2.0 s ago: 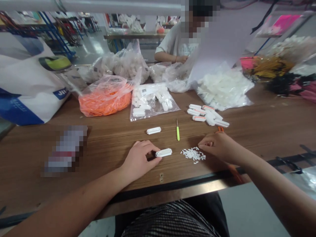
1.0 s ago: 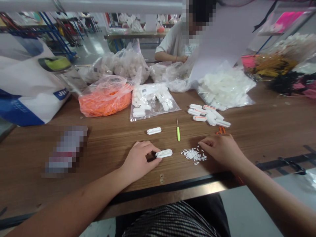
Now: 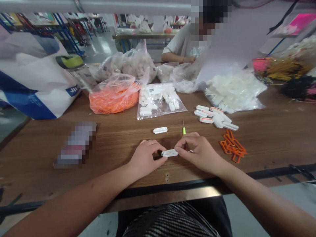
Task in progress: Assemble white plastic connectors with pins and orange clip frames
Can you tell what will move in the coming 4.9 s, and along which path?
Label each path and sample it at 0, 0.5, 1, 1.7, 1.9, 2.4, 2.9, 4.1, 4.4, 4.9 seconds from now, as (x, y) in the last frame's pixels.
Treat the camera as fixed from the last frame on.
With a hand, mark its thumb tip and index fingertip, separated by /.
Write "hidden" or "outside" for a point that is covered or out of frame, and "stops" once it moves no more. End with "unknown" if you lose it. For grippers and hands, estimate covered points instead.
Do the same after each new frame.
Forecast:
right hand: (177, 147)/(179, 153) (168, 153)/(170, 156) (171, 155)/(167, 157) (205, 146)/(205, 152) (206, 146)/(207, 150) (207, 144)/(205, 147) (197, 144)/(198, 149) (170, 155)/(171, 158) (192, 145)/(190, 148) (209, 150)/(208, 155)

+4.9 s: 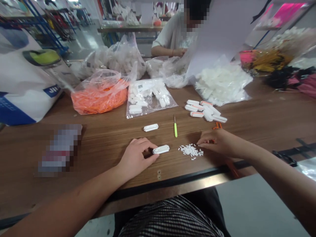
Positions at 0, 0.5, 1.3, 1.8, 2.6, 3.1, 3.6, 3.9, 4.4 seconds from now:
right hand: (200, 144)/(199, 149) (201, 143)/(202, 147) (189, 145)/(193, 149) (160, 149)/(162, 153) (164, 154)/(160, 155) (196, 145)/(198, 150) (197, 142)/(199, 148) (173, 147)/(173, 152) (163, 148)/(161, 152)

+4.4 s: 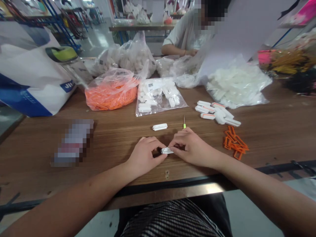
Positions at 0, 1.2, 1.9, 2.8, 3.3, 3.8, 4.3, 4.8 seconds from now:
right hand: (171, 148)/(170, 152) (173, 148)/(172, 153) (214, 149)/(215, 156) (208, 145)/(210, 149) (210, 142)/(206, 146) (210, 143)/(210, 147) (203, 143)/(205, 149) (173, 146)/(174, 151)

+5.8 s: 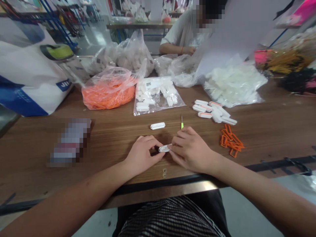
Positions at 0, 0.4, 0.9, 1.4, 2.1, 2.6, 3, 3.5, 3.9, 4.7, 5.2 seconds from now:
right hand: (172, 148)/(174, 152) (213, 147)/(219, 156) (213, 152)/(218, 159) unknown

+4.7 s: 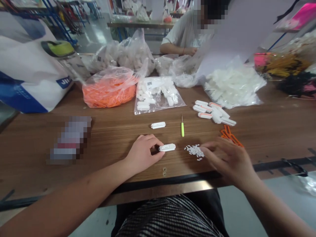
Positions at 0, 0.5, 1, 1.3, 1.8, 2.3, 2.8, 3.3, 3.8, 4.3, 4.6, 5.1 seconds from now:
right hand: (202, 148)/(202, 153) (171, 145)/(171, 149) (174, 147)/(170, 149) (172, 150)/(169, 151) (171, 149)/(171, 153) unknown

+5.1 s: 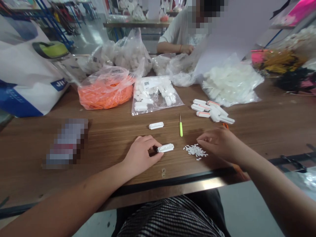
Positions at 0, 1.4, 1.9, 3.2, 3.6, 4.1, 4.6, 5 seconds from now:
right hand: (198, 141)/(199, 146) (170, 146)/(172, 150) (173, 150)/(173, 152) (172, 144)/(173, 147) (173, 144)/(173, 149) (189, 137)/(187, 141) (189, 141)/(191, 147) (171, 145)/(173, 149)

